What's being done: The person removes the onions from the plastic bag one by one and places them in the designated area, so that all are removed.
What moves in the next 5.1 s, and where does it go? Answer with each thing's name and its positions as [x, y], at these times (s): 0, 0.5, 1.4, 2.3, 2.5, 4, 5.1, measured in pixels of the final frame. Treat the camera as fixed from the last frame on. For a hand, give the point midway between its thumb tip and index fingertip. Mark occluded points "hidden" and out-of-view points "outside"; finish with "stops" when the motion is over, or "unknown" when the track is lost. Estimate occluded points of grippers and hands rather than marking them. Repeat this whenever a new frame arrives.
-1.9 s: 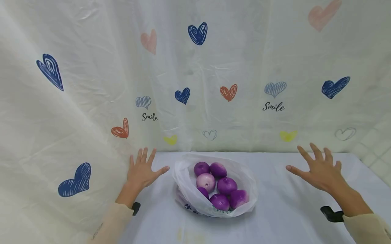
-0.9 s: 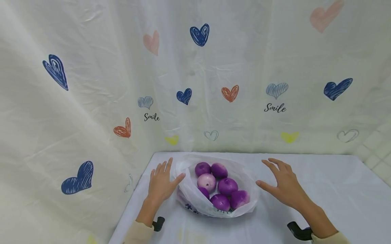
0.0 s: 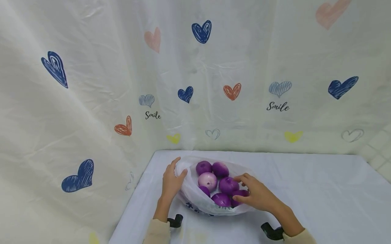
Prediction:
purple onion: [240, 197] [241, 200] [249, 177] [277, 169] [279, 170] stops
right hand: [239, 190] [240, 202] [253, 176] [283, 167] [284, 168] [285, 164] [230, 184]

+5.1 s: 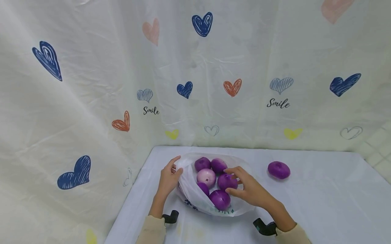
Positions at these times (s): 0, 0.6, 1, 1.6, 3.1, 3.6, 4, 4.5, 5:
purple onion: [220, 199] [220, 199] [220, 201] [221, 199] [266, 160] [285, 157] [296, 160] [302, 166] [302, 170]
right hand: [230, 182] [221, 198] [222, 202] [222, 200] [272, 160] [291, 156] [302, 158] [310, 163] [310, 167]

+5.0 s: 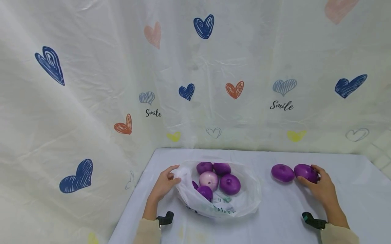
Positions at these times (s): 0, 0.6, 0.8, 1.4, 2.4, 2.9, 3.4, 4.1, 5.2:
right hand: [314, 170] [313, 171] [313, 171] [316, 165] [255, 163] [232, 180] [231, 186] stops

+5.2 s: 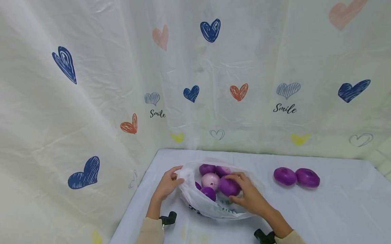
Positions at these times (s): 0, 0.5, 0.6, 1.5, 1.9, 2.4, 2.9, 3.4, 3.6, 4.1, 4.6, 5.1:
purple onion: [230, 186] [234, 179] [236, 177] [269, 160] [289, 157] [306, 158] [327, 163] [333, 170] [334, 173] [334, 181] stops
right hand: [233, 188] [238, 182] [240, 180] [274, 163] [294, 160] [311, 158] [332, 162] [339, 168] [340, 171] [341, 179] stops

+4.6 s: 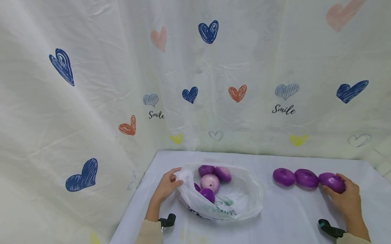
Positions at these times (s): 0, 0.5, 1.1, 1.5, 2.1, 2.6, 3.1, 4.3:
right hand: [340, 181] [341, 180] [344, 175] [322, 162] [264, 166] [229, 188] [216, 199] [217, 199]

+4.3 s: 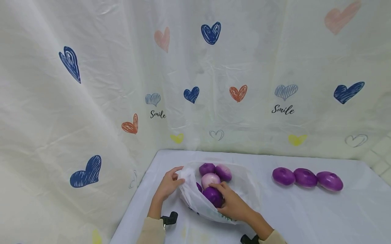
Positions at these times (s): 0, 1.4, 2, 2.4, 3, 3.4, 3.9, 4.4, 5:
purple onion: [213, 197] [276, 180] [289, 191] [292, 193] stops
right hand: [218, 198] [281, 180] [296, 190] [300, 192] [299, 191] [299, 191] [299, 190] [302, 191] [285, 181]

